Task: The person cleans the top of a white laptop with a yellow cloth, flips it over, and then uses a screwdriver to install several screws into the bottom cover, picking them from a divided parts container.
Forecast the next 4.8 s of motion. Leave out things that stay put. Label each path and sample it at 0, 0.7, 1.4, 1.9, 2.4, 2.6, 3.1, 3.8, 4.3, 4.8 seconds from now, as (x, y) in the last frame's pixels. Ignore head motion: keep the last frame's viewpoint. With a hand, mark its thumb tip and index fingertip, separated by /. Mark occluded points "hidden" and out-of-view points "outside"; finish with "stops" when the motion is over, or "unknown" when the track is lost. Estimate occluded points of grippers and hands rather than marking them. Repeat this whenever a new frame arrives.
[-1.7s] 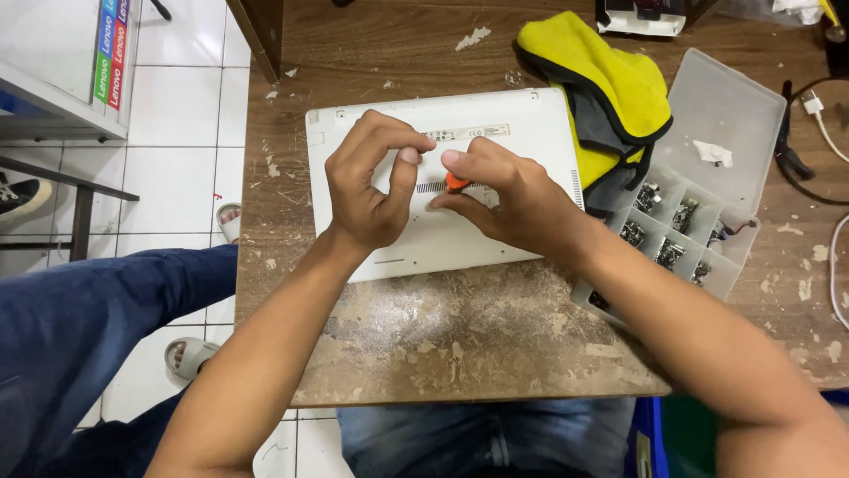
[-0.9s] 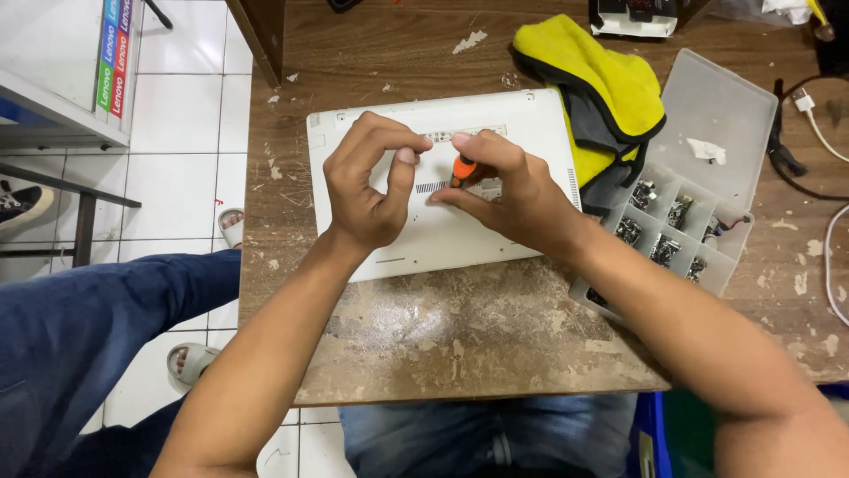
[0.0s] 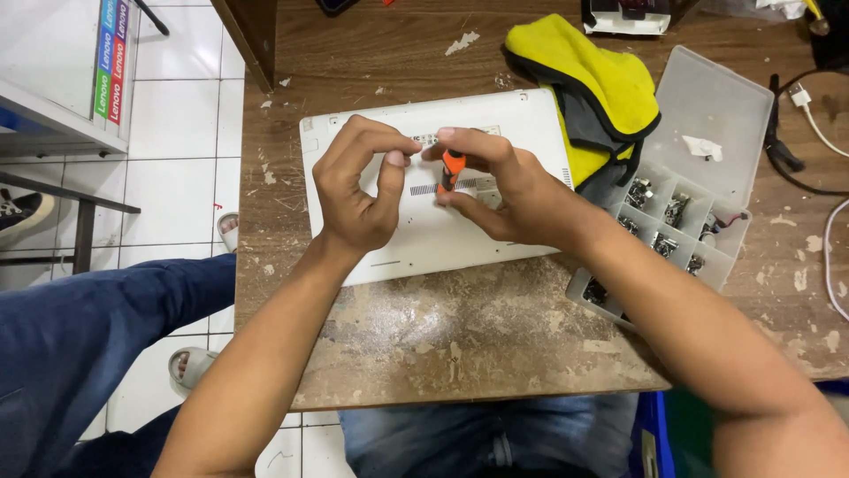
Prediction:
orange and black screwdriver: (451, 167) (455, 164) (455, 171) (447, 179) (623, 137) (769, 125) (723, 146) (689, 134) (778, 211) (764, 225)
clear divided parts container: (667, 214) (667, 214) (667, 214) (667, 214) (667, 214) (690, 226) (712, 213) stops
left hand: (390, 151)/(419, 152) (388, 148)/(417, 150) (389, 147)/(418, 150) (401, 153)/(426, 155) (505, 208)/(517, 213) (584, 229)/(596, 234) (625, 206)/(653, 214) (645, 250)/(653, 250) (679, 295)/(692, 270) (666, 297)/(672, 287)
right hand: (439, 200)/(442, 132) (440, 199)/(446, 131) (438, 200)/(444, 136) (433, 201)/(435, 142) (564, 184)/(668, 80) (688, 175)/(838, 70) (696, 180)/(760, 82) (665, 175)/(712, 72) (753, 255)/(774, 177) (740, 266)/(767, 226)

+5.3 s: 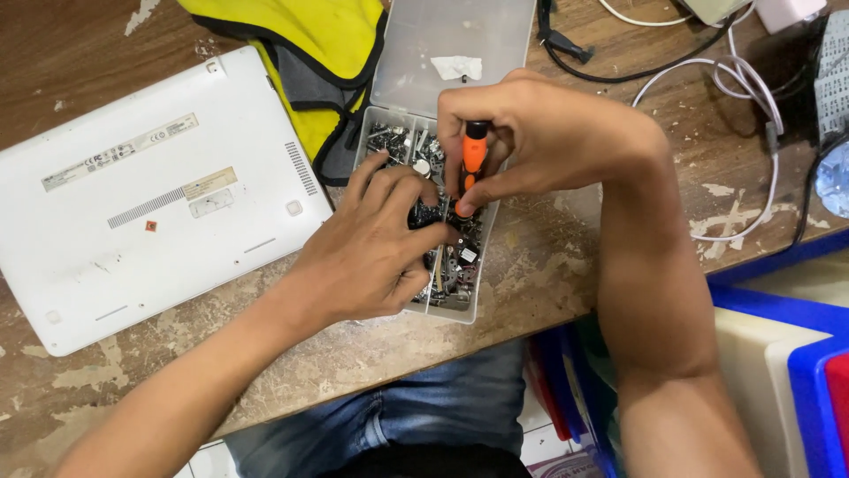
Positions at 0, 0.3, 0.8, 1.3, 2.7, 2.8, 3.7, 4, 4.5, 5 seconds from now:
orange and black screwdriver: (472, 162) (498, 133) (519, 111) (520, 109) (492, 113) (490, 114) (504, 107) (508, 102) (493, 109) (493, 99)
tiny metal screw: hidden hidden hidden hidden hidden hidden (429, 208) (431, 212) (425, 203) (411, 191)
left hand: (420, 257)/(442, 237) (450, 254)/(444, 211) (451, 239)/(443, 224) (451, 242)/(441, 223) (445, 234)/(446, 221) (447, 232)/(450, 219) (436, 219)/(457, 208) (441, 228)/(458, 213) (433, 213)/(429, 184) (413, 200)/(401, 187)
right hand: (464, 218)/(467, 167) (480, 193)/(496, 114) (500, 167)/(536, 73) (501, 164)/(540, 70) (471, 169)/(505, 90) (468, 174)/(501, 93) (475, 165)/(525, 75) (481, 161)/(533, 68) (467, 162)/(516, 75) (468, 144)/(522, 56)

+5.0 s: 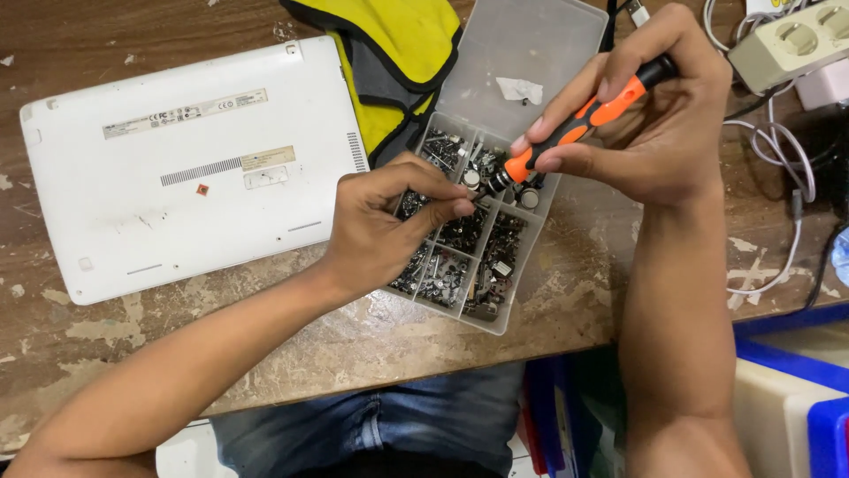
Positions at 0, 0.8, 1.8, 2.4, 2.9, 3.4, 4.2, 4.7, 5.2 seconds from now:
orange and black screwdriver: (576, 126) (571, 113) (488, 99) (295, 41) (257, 86) (241, 108) (247, 115) (239, 102) (234, 106)
white laptop: (196, 169) (196, 169) (199, 169) (194, 264) (195, 281) stops
clear divided parts container: (486, 167) (486, 167) (486, 167) (456, 192) (425, 168) stops
tiny metal screw: (471, 199) (467, 184) (385, 172) (250, 152) (233, 152) (219, 158) hidden hidden hidden
left hand: (470, 209)/(463, 194) (466, 201)/(469, 178) (257, 88)/(227, 43) (233, 185)/(223, 153) (275, 190)/(278, 150) (273, 194)/(271, 157) (263, 131)/(203, 35) (272, 127)/(163, 3) (267, 124)/outside
right hand: (541, 164)/(613, 93) (533, 142)/(611, 77) (467, 107)/(525, 44) (281, 74)/outside (262, 129)/(251, 47) (256, 149)/(225, 77) (279, 149)/(250, 86) (275, 144)/(252, 83) (268, 150)/(237, 82)

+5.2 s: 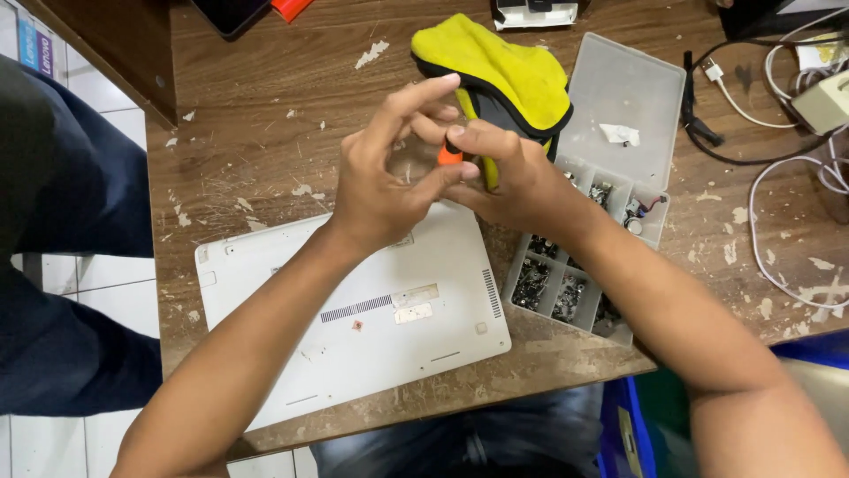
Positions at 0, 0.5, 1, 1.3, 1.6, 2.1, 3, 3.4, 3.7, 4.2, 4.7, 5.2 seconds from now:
orange and black screwdriver: (450, 155) (450, 154) (451, 155) (452, 155) (450, 162) (446, 159) (462, 156) (676, 85) (672, 116) (677, 130) (665, 140) (675, 151)
left hand: (479, 170)/(449, 81) (463, 154)/(442, 71) (459, 155)/(449, 76) (480, 168)/(444, 87) (486, 184)/(443, 84) (460, 158)/(436, 86) (401, 151)/(433, 122) (407, 184)/(443, 194) (414, 193)/(444, 200) (439, 196)/(443, 192) (565, 250)/(583, 242) (581, 276)/(577, 259)
right hand: (442, 189)/(463, 138) (443, 188)/(459, 135) (450, 183)/(460, 139) (432, 194)/(452, 140) (430, 192)/(454, 149) (432, 198)/(449, 149) (452, 180)/(476, 123) (628, 101)/(744, 42) (635, 148)/(718, 59) (644, 155)/(692, 90) (629, 160)/(666, 88) (636, 165)/(673, 102)

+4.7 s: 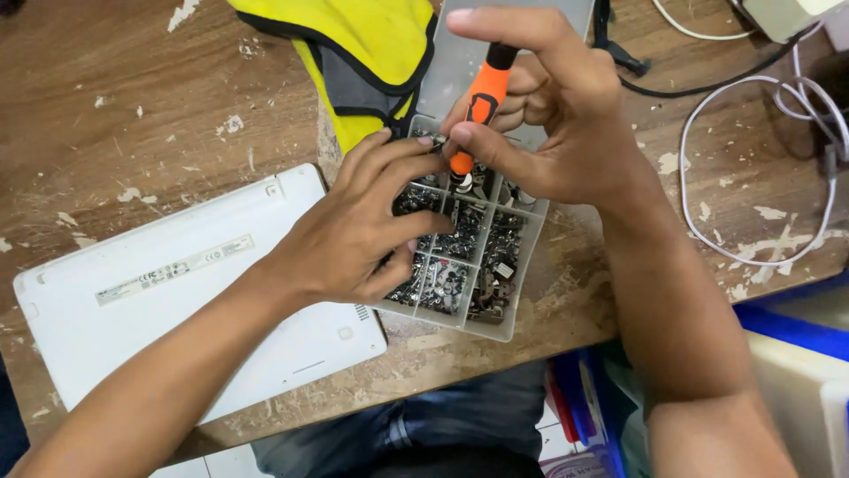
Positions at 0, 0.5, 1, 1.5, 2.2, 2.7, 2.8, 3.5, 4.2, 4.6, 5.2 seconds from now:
orange and black screwdriver: (483, 104) (483, 121) (490, 128) (486, 143) (490, 144) (496, 143) (498, 140) (462, 152) (466, 150) (468, 152) (456, 182)
left hand: (412, 248)/(439, 234) (436, 275)/(447, 249) (432, 266)/(444, 248) (453, 275)/(467, 230) (461, 303)/(462, 227) (461, 317)/(457, 230) (460, 317)/(455, 223) (412, 259)/(411, 247) (401, 304)/(384, 277) (396, 321)/(388, 294) (400, 299)/(396, 280)
right hand: (449, 134)/(462, 30) (444, 145)/(457, 54) (450, 144)/(465, 60) (447, 155)/(454, 99) (451, 156)/(458, 98) (457, 154)/(466, 93) (460, 149)/(470, 86) (431, 168)/(461, 100) (439, 154)/(469, 92) (442, 157)/(470, 96) (430, 199)/(458, 133)

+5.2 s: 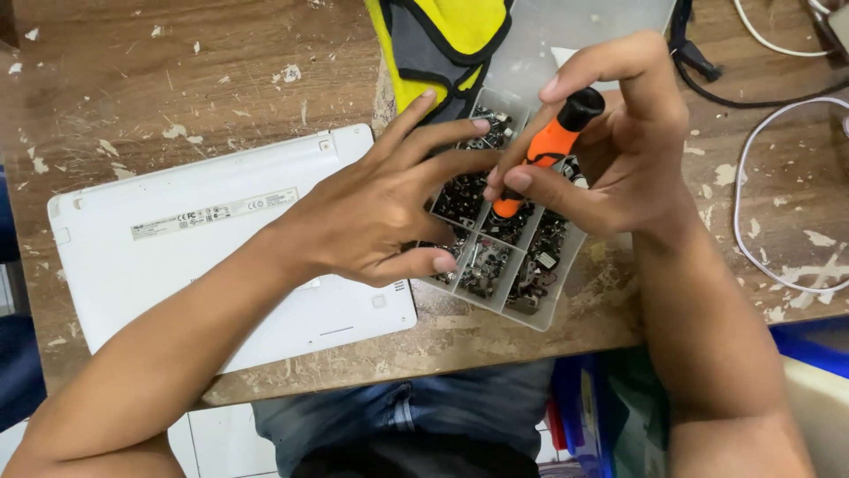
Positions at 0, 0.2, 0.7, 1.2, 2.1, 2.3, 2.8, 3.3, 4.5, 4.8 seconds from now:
orange and black screwdriver: (547, 149) (552, 148) (548, 150) (544, 151) (480, 205) (468, 216) (459, 220) (499, 178) (551, 99) (566, 87)
left hand: (460, 265)/(443, 251) (449, 256)/(417, 249) (457, 273)/(430, 250) (448, 256)/(437, 250) (449, 287)/(440, 259) (436, 260)/(432, 245) (413, 210)/(416, 222) (428, 224)/(429, 219) (458, 252)/(447, 249) (447, 247)/(464, 243)
right hand: (511, 165)/(563, 96) (514, 161)/(568, 95) (509, 165)/(562, 99) (507, 167)/(556, 101) (455, 239)/(476, 176) (441, 250)/(455, 209) (430, 258)/(441, 219) (466, 212)/(515, 153) (530, 82)/(575, 40) (537, 71)/(587, 35)

